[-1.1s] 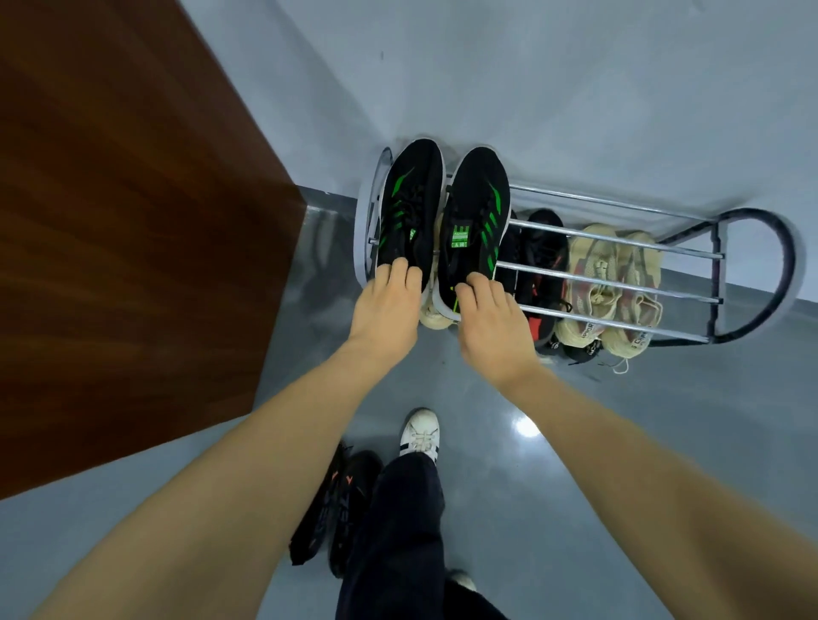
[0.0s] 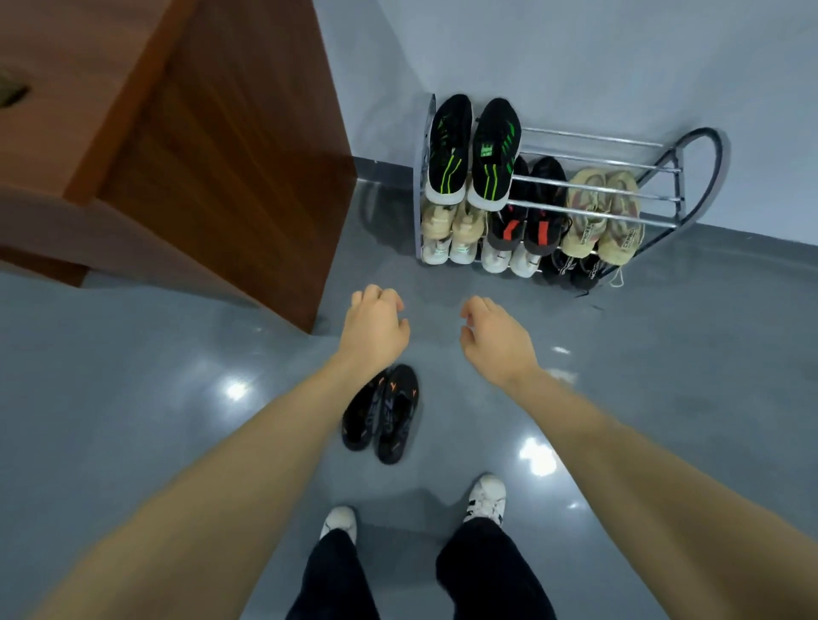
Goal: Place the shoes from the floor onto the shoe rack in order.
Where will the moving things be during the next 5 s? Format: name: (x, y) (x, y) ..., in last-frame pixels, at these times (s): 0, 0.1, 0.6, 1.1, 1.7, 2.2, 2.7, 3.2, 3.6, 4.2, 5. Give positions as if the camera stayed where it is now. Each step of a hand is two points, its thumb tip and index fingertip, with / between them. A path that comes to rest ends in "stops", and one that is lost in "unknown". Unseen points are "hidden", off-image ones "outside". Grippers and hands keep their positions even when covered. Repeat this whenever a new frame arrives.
black sneaker with orange marks: (363, 412) (363, 412) (363, 412) (359, 401) (356, 411) (347, 403) (378, 308) (526, 198) (558, 148) (550, 149) (537, 167)
black sneaker with orange marks: (397, 413) (397, 413) (397, 413) (396, 410) (391, 420) (397, 408) (455, 329) (583, 209) (609, 167) (597, 158) (582, 175)
left hand: (403, 310)/(399, 295) (373, 332)/(373, 318) (333, 415)/(338, 405) (350, 440)/(353, 424) (351, 425)/(357, 416) (335, 437)/(346, 402) (365, 348)/(395, 302) (518, 221)/(551, 178) (564, 170)/(590, 135) (540, 196)/(560, 164) (533, 202)/(548, 181)
right hand: (472, 323)/(470, 313) (440, 343)/(439, 333) (380, 422)/(380, 412) (379, 449)/(384, 433) (381, 438)/(382, 430) (381, 442)/(388, 413) (439, 359)/(442, 328) (604, 218)/(587, 194) (638, 171)/(620, 152) (607, 172)/(590, 162) (581, 205)/(566, 197)

